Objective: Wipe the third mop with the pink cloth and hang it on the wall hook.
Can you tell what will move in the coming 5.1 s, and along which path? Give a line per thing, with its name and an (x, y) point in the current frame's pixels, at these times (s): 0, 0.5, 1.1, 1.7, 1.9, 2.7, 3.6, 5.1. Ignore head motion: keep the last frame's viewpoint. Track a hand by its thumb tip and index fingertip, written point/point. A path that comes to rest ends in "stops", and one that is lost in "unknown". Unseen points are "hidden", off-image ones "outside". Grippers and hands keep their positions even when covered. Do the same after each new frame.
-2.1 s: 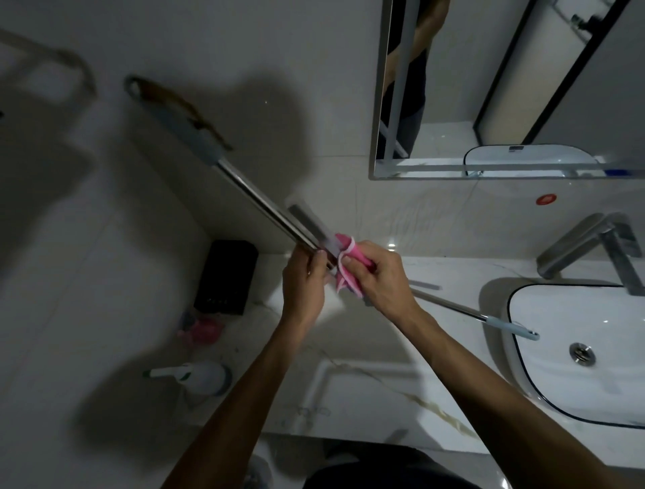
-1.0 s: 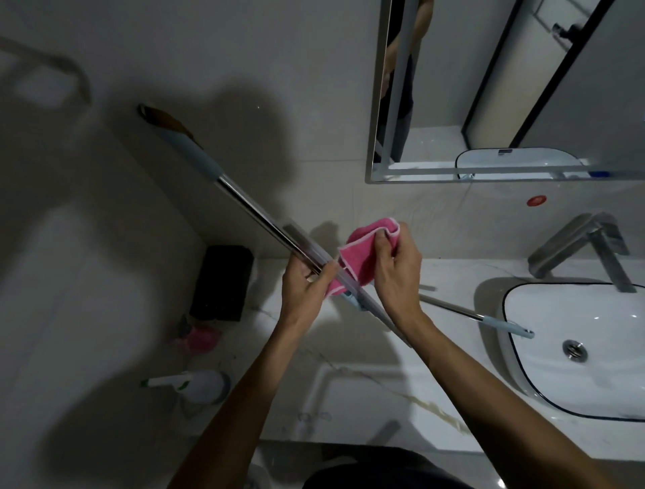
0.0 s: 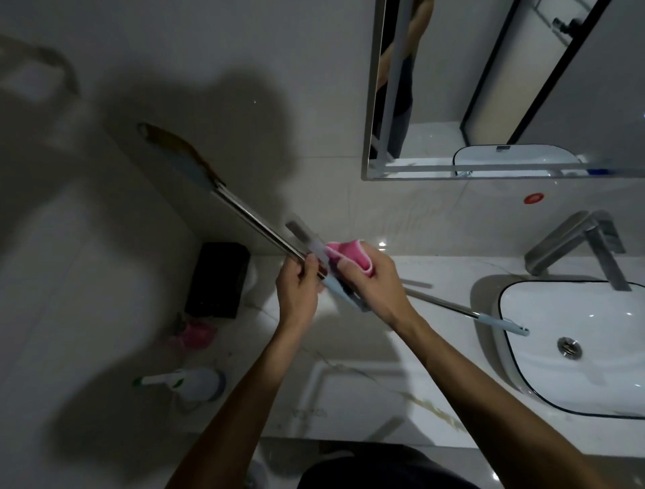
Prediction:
steel squeegee mop with light blue grip and brown loop: (282, 243) (275, 238) (295, 240) (262, 241) (265, 244) (296, 239) (352, 249) (334, 250)
pink cloth: (350, 257) (339, 260) (346, 267) (352, 291) (360, 280) (381, 280) (383, 247) (355, 281)
left hand: (311, 258)/(319, 258) (313, 245)/(323, 252) (331, 262)/(336, 258) (303, 255)/(303, 252) (317, 258)/(304, 250) (305, 237)/(280, 217) (350, 264)/(348, 258) (332, 235)/(332, 244)
right hand: (344, 254)/(336, 257) (336, 266)/(335, 256) (343, 266)/(339, 272) (356, 282)/(358, 287) (359, 276)/(358, 286) (385, 260)/(384, 265) (388, 233)/(382, 232) (353, 264)/(348, 259)

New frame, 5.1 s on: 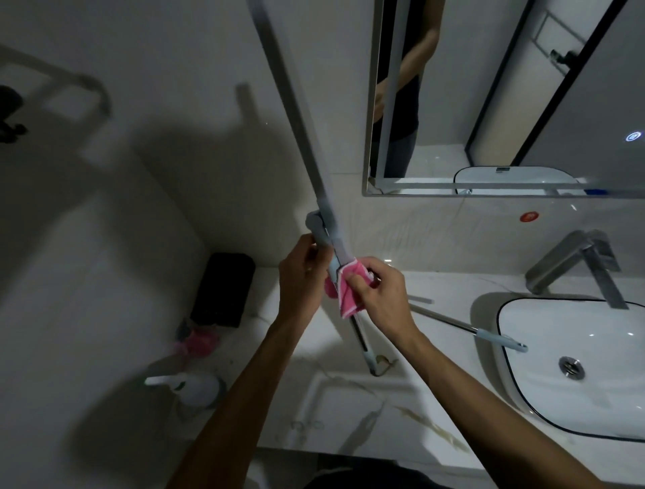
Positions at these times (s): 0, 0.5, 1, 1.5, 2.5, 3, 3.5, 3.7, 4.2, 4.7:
steel squeegee mop with light blue grip and brown loop: (331, 257) (319, 256) (312, 250) (315, 258) (318, 269) (337, 289) (336, 263) (338, 270) (362, 255) (361, 245)
pink cloth: (350, 286) (347, 282) (338, 271) (339, 286) (336, 299) (353, 324) (363, 300) (369, 320) (385, 249) (384, 257)
left hand: (329, 242)/(328, 251) (311, 240)/(313, 247) (312, 254)/(320, 250) (305, 251)/(309, 260) (309, 269)/(309, 276) (330, 281)/(329, 287) (323, 244)/(324, 248) (329, 249)/(328, 252) (368, 263)/(358, 265) (375, 253)/(371, 239)
right hand: (348, 271)/(344, 266) (341, 274)/(340, 268) (335, 262)/(331, 260) (335, 271)/(333, 268) (330, 282)/(328, 283) (349, 310)/(348, 311) (359, 290)/(359, 281) (364, 310)/(360, 307) (393, 232)/(384, 224) (392, 243)/(380, 222)

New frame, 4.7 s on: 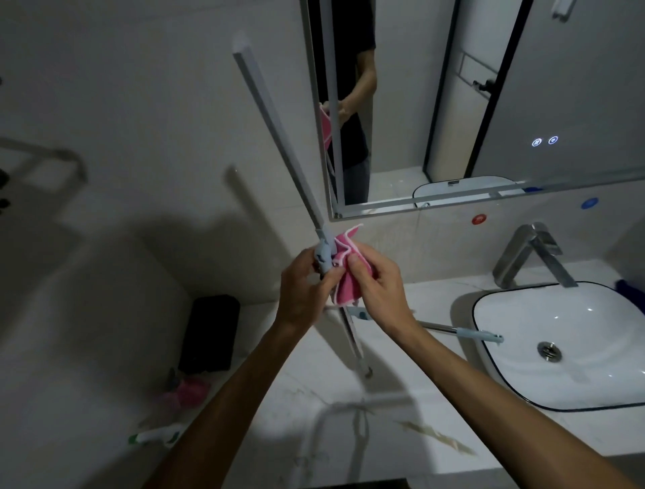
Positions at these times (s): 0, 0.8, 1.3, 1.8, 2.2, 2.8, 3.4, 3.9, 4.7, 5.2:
steel squeegee mop with light blue grip and brown loop: (328, 260) (351, 291) (343, 287) (349, 298) (353, 297) (364, 281) (354, 270) (360, 261) (355, 275) (343, 266)
pink cloth: (348, 267) (344, 243) (344, 253) (345, 277) (343, 253) (350, 213) (343, 224) (352, 236) (350, 252) (356, 280)
left hand: (340, 265)/(336, 255) (348, 277)/(342, 255) (338, 258)/(337, 266) (341, 270)/(344, 264) (345, 262)/(344, 253) (326, 217)/(332, 230) (322, 156)/(319, 150) (344, 169)/(344, 171) (335, 172)/(334, 172) (350, 230)/(344, 224)
right hand: (352, 254)/(339, 238) (348, 251)/(353, 213) (351, 242)/(358, 203) (339, 250)/(334, 240) (340, 223)/(339, 204) (355, 172)/(351, 161) (334, 172)/(329, 162) (345, 186)/(342, 182) (341, 209)/(340, 205) (363, 239)/(355, 244)

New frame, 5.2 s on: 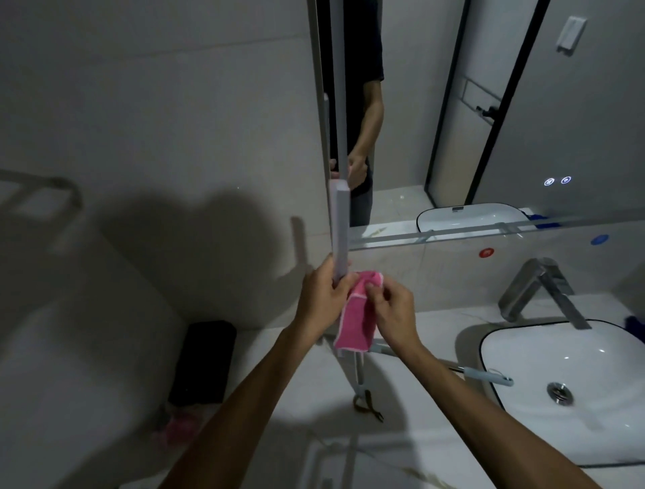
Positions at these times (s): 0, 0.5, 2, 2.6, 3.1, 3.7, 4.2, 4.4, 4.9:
steel squeegee mop with light blue grip and brown loop: (348, 313) (340, 321) (329, 381) (356, 466) outside outside hidden hidden hidden
pink cloth: (359, 313) (370, 337) (357, 423) stops
left hand: (356, 274)/(349, 266) (332, 293)/(326, 302) (318, 359)/(316, 363) (344, 456)/(321, 437) outside outside unknown
right hand: (370, 282)/(361, 286) (361, 329)/(362, 330) (339, 419)/(337, 407) outside outside outside unknown

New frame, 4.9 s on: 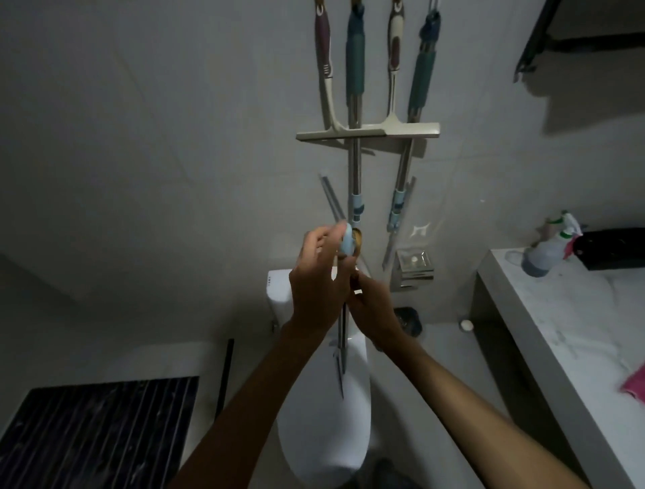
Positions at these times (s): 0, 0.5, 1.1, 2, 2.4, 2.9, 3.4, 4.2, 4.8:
steel squeegee mop with light blue grip and brown loop: (345, 308) (320, 279) (317, 262) (302, 267) (297, 258) (306, 250) (299, 257) (300, 200) (295, 122)
left hand: (345, 251)/(340, 227) (301, 194)/(301, 200) (307, 164)/(308, 168) (273, 166)/(276, 176) (260, 152)/(263, 164) (273, 158)/(278, 164) (272, 165)/(271, 168) (258, 51)/(264, 55) outside
right hand: (339, 282)/(334, 285) (312, 255)/(311, 254) (317, 192)/(308, 188) (284, 161)/(284, 175) (270, 162)/(272, 175) (280, 159)/(276, 167) (286, 163)/(280, 169) (271, 48)/(266, 54) outside

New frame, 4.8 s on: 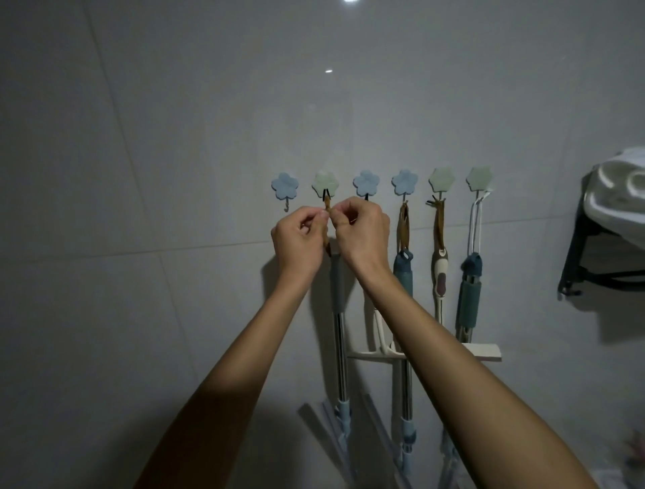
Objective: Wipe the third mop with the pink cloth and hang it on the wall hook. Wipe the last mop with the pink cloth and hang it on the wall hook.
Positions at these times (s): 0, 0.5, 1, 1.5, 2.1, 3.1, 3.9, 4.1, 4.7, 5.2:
steel squeegee mop with light blue grip and brown loop: (340, 348) (344, 345) (335, 332) (330, 340) (330, 340) (330, 340) hidden hidden hidden hidden
left hand: (320, 215)/(326, 217) (321, 221)/(325, 223) (318, 203)/(320, 206) (314, 247)/(313, 241) (314, 361)/(309, 342) outside outside outside outside outside
right hand: (338, 210)/(331, 216) (335, 216)/(330, 218) (335, 202)/(327, 201) (341, 244)/(336, 237) (360, 364)/(363, 337) outside outside outside outside outside

